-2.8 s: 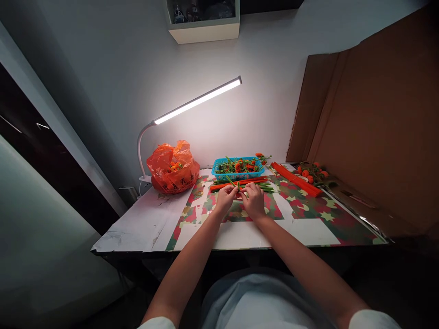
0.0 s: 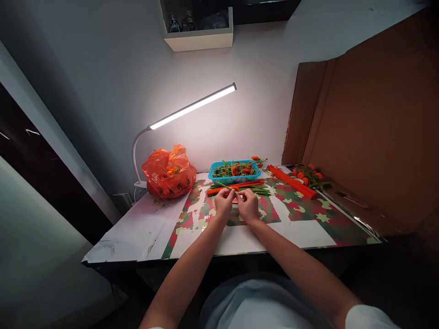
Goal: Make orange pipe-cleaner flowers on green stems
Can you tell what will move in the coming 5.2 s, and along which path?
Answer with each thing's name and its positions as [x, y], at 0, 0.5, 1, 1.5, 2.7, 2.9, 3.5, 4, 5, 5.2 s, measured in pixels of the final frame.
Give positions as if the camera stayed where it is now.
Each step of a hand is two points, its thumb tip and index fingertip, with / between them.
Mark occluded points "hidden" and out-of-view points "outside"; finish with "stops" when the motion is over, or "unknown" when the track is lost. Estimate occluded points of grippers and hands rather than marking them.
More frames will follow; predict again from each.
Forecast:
left hand: [236, 189]/[233, 194] [237, 188]/[235, 194] [237, 189]/[234, 189] [238, 191]/[238, 191] [234, 187]/[231, 189] [236, 188]/[233, 190] [241, 193]/[238, 192] stops
right hand: [237, 193]/[237, 197] [236, 189]/[240, 197] [239, 190]/[242, 196] [242, 189]/[239, 188] [239, 192]/[237, 192] [238, 190]/[238, 192] [243, 186]/[248, 196] [240, 190]/[242, 194] [242, 195]/[240, 197] [241, 194]/[241, 196]

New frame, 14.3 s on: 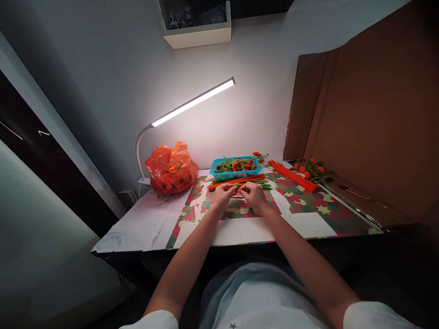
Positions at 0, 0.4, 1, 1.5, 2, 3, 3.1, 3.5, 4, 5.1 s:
right hand: [240, 190]/[238, 193] [242, 186]/[240, 189] [242, 185]/[242, 188] [242, 186]/[242, 189] [245, 183]/[245, 186] [240, 188]/[241, 192] [239, 189]/[241, 189] [244, 184]/[243, 186] [239, 188]/[240, 189] [238, 186]/[242, 190]

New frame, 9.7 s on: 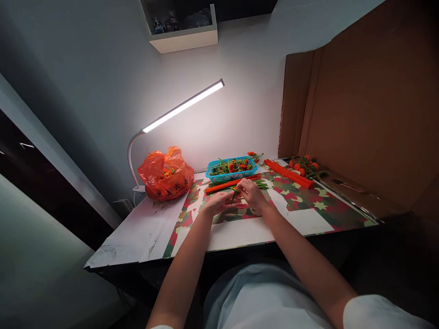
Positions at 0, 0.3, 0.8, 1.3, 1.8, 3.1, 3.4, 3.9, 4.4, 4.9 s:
left hand: [236, 191]/[238, 195] [236, 192]/[238, 194] [236, 189]/[235, 194] [235, 190]/[234, 195] [234, 189]/[233, 197] [235, 190]/[233, 196] [236, 188]/[235, 196] [224, 182]/[226, 189] [234, 189]/[233, 189] [231, 188]/[225, 185]

